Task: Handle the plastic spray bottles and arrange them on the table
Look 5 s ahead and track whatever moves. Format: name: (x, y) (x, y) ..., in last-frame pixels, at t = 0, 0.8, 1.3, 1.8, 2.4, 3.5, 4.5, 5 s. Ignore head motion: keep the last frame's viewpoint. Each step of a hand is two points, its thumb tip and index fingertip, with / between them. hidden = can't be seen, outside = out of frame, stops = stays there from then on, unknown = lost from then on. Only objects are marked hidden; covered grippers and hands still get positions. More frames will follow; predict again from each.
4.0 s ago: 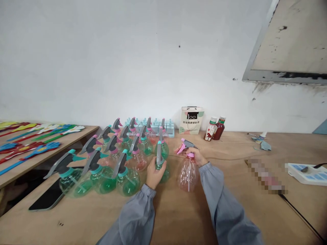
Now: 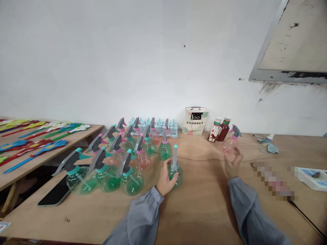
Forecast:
green spray bottle with teal collar: (175, 173) (189, 174) (192, 177) (191, 180) (188, 179) (185, 176) (248, 166) (247, 162)
green spray bottle with pink collar: (165, 148) (165, 148) (165, 158) stops
left hand: (176, 171)/(172, 161) (172, 148)/(158, 140) (169, 162)/(160, 152) stops
right hand: (224, 153)/(234, 146) (181, 160)/(178, 152) (187, 157)/(181, 153) (186, 157)/(182, 155) (185, 158)/(181, 155) (185, 153)/(183, 153) (245, 155)/(252, 152) unknown

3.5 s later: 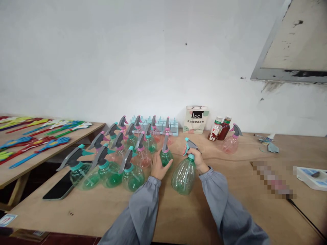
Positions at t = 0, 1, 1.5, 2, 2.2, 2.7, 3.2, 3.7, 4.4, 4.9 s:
green spray bottle with teal collar: (185, 173) (248, 164) (247, 161) (246, 157) stops
green spray bottle with pink collar: (166, 155) (166, 155) (166, 155) (166, 156) (168, 157) (192, 174) (196, 175) (196, 171) (189, 168) (189, 169)
pink spray bottle: (168, 133) (168, 133) (168, 133) (168, 133) (168, 133) (168, 133) (168, 134) (168, 151) (166, 159) (166, 160)
left hand: (171, 160)/(161, 149) (170, 159)/(161, 149) (170, 159)/(161, 149) (170, 159)/(161, 149) (172, 161)/(164, 150) (189, 176)/(183, 161) (174, 133)/(165, 129) (173, 153)/(165, 146) (170, 162)/(162, 155) (170, 162)/(162, 155)
right hand: (185, 151)/(184, 151) (245, 154)/(252, 151) unknown

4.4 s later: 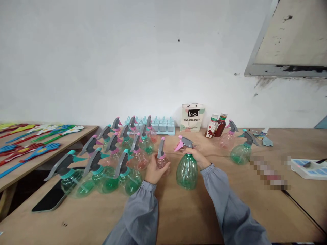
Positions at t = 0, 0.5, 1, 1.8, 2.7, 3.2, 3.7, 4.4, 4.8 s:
green spray bottle with pink collar: (187, 168) (187, 170) (186, 168) (187, 166) (267, 180) (263, 173) (260, 167) stops
pink spray bottle: (162, 161) (162, 161) (162, 160) (162, 161) (162, 160) (163, 161) (162, 160) (181, 170) (187, 170)
left hand: (168, 162)/(160, 155) (168, 162)/(160, 155) (168, 162)/(160, 155) (167, 162)/(159, 155) (168, 162)/(160, 155) (168, 162)/(160, 155) (168, 162)/(160, 155) (185, 178)/(180, 161) (141, 173)/(111, 179)
right hand: (181, 150)/(179, 149) (184, 151)/(182, 150) (184, 151)/(181, 149) (190, 148)/(189, 144) (263, 163)/(275, 162) unknown

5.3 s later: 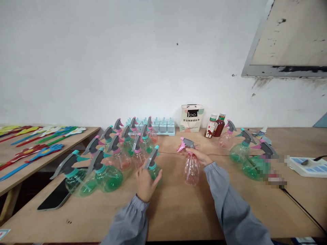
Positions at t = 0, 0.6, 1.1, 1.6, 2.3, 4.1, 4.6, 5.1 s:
pink spray bottle: (191, 167) (189, 167) (188, 167) (186, 166) (185, 165) hidden (286, 187) (286, 187)
green spray bottle with teal collar: (153, 170) (161, 158) (161, 158) (162, 158) (162, 158) (162, 158) (172, 164) (182, 167)
left hand: (158, 168)/(150, 159) (168, 162)/(158, 150) (167, 162)/(158, 150) (167, 162)/(158, 150) (168, 162)/(158, 150) (168, 162)/(159, 151) (171, 168)/(168, 155) (176, 173)/(167, 159)

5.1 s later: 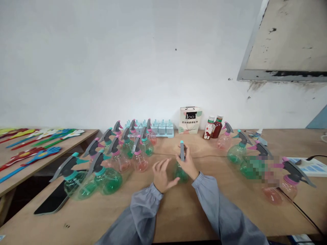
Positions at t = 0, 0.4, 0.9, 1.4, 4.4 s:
green spray bottle with teal collar: (182, 169) (182, 166) (182, 167) (180, 165) (209, 139)
pink spray bottle: (140, 159) (138, 158) (155, 161) (156, 161) (162, 162)
left hand: (176, 175)/(166, 161) (144, 154)/(130, 150) (161, 162)/(154, 158) (162, 162)/(154, 157) (164, 166)/(161, 157)
right hand: (175, 155)/(180, 145) (181, 147)/(177, 145) (184, 148)/(179, 143) (184, 147)/(179, 144) (207, 147)/(216, 146)

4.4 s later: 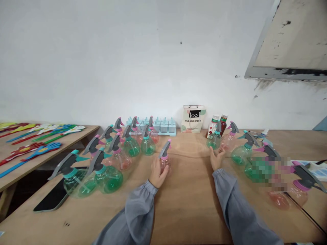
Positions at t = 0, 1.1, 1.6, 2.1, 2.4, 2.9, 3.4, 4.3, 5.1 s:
pink spray bottle: (165, 161) (189, 172) (187, 172) (185, 172) (185, 174) (183, 168) (189, 165) (226, 156) (227, 149)
green spray bottle with teal collar: (148, 144) (153, 150) (156, 159) (156, 159) stops
left hand: (166, 165)/(164, 156) (157, 151)/(147, 144) (161, 160)/(151, 151) (161, 161)/(152, 152) (162, 161)/(152, 152) (162, 161)/(152, 152) (161, 161)/(152, 152) (162, 161)/(154, 152) (163, 162)/(156, 152)
right hand: (210, 147)/(219, 146) (182, 153)/(177, 151) unknown

